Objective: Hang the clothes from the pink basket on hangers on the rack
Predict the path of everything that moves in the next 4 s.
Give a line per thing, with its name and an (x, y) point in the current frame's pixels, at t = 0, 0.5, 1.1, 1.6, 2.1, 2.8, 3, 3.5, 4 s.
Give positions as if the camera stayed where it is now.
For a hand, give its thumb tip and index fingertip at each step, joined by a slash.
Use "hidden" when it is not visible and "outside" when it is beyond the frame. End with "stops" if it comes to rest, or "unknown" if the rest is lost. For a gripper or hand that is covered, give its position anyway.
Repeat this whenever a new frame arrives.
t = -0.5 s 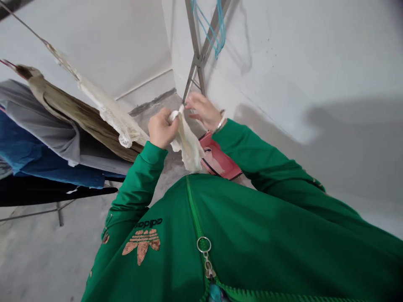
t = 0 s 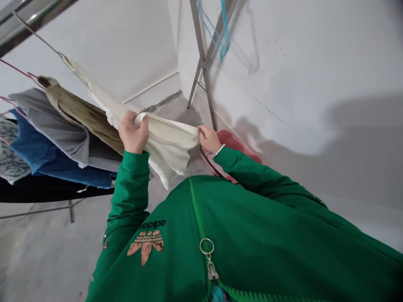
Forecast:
white knit top: (167, 144) (188, 137) (176, 165) (171, 168) (178, 152) (161, 149) (175, 152) (181, 152) (170, 157)
light blue wire hanger: (215, 27) (215, 27) outside (204, 4) (204, 7) (206, 135) (197, 139) (197, 127) (203, 122)
left hand: (146, 117)/(141, 124) (145, 138)/(147, 138) (172, 146)/(173, 153) (165, 151)/(167, 157) (166, 135)/(166, 141) (156, 128)/(159, 132) (172, 139)/(173, 141) (168, 134)/(168, 136) (166, 133)/(167, 135)
right hand: (198, 132)/(193, 131) (207, 113)/(205, 113) (209, 29)/(214, 18) (219, 9)/(218, 10) (222, 41)/(222, 49) (211, 127)/(208, 132) (191, 136)/(190, 139) (199, 121)/(200, 113) (180, 160)/(172, 156)

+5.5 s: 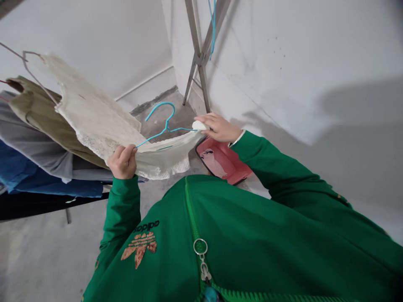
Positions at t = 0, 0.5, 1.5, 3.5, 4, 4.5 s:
white knit top: (165, 157) (178, 156) (183, 156) (114, 104) stops
white top with blue trim: (211, 159) hidden hidden hidden hidden (219, 154)
light blue wire hanger: (167, 136) (174, 130) (166, 101) hidden hidden hidden
left hand: (135, 148)/(135, 146) (139, 153)/(139, 152) (138, 155)/(138, 150) (193, 193)/(194, 196) (190, 188)/(192, 191) (196, 177)/(198, 178)
right hand: (200, 133)/(195, 126) (209, 130)/(208, 134) (204, 115)/(206, 122) unknown

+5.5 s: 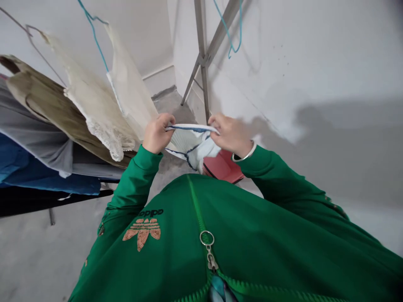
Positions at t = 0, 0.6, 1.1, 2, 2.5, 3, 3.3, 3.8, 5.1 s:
white top with blue trim: (191, 143) (184, 139) (166, 169) (173, 161) (188, 154) (176, 156) (165, 155) (186, 155) (165, 163)
light blue wire hanger: (230, 23) (230, 23) (230, 23) (200, 125) (193, 119) (231, 114) (234, 149) (203, 146) (163, 145)
left hand: (170, 129)/(173, 126) (150, 132)/(147, 132) (162, 147)/(159, 150) (181, 138)/(173, 144) (160, 141)/(162, 139) (169, 133)/(168, 139) (160, 133)/(160, 141) (183, 148)/(179, 150) (143, 152)/(138, 155)
right hand: (208, 132)/(210, 128) (219, 128)/(215, 128) (229, 39)/(244, 17) (187, 136)/(193, 131) (191, 139)/(198, 137) (232, 121)/(227, 118) (239, 143)/(232, 149) (197, 150)/(197, 155) (198, 153)/(195, 150)

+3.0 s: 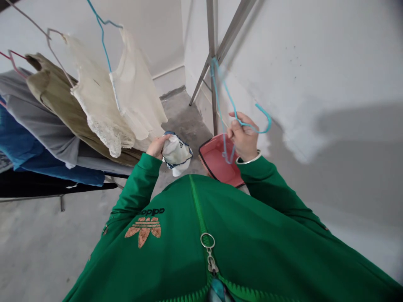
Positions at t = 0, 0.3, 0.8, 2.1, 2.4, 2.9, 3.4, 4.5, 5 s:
white top with blue trim: (176, 154) (166, 153) (187, 154) (166, 161) (167, 158) (173, 152) (172, 146) (186, 145) (188, 146)
light blue wire hanger: (228, 116) (229, 150) (199, 146) (163, 144) (161, 137) (166, 140) (168, 136) (188, 131) (189, 130)
left hand: (171, 132)/(169, 137) (163, 131)/(162, 139) (184, 147)/(180, 149) (144, 149)/(140, 151) (141, 144)/(140, 146) (148, 144)/(145, 146) (147, 141)/(146, 140) (156, 142)/(157, 142) (160, 136)/(152, 139)
right hand: (232, 123)/(229, 119) (237, 145)/(231, 151) (196, 149)/(196, 155) (200, 153)/(198, 150) (201, 153)/(201, 152) (208, 148)/(205, 147) (204, 140)/(201, 133) (216, 130)/(211, 129) (219, 130)/(215, 128)

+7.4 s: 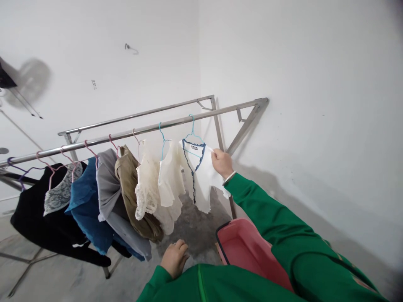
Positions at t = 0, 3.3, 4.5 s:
blue garment on hanger: (88, 208) hidden (156, 177)
gray patterned garment on hanger: (62, 191) hidden (155, 173)
black garment on hanger: (44, 218) hidden (157, 182)
right hand: (213, 152)/(211, 157) (163, 247)/(168, 250) (202, 179)/(203, 182)

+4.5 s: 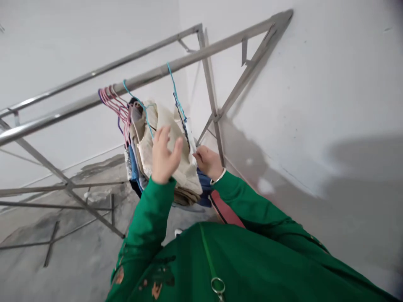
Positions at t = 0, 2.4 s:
white top with blue trim: (190, 141) (236, 211)
left hand: (182, 141)/(175, 125) (176, 155)/(170, 143)
right hand: (193, 155)/(194, 158) (228, 189)/(228, 191)

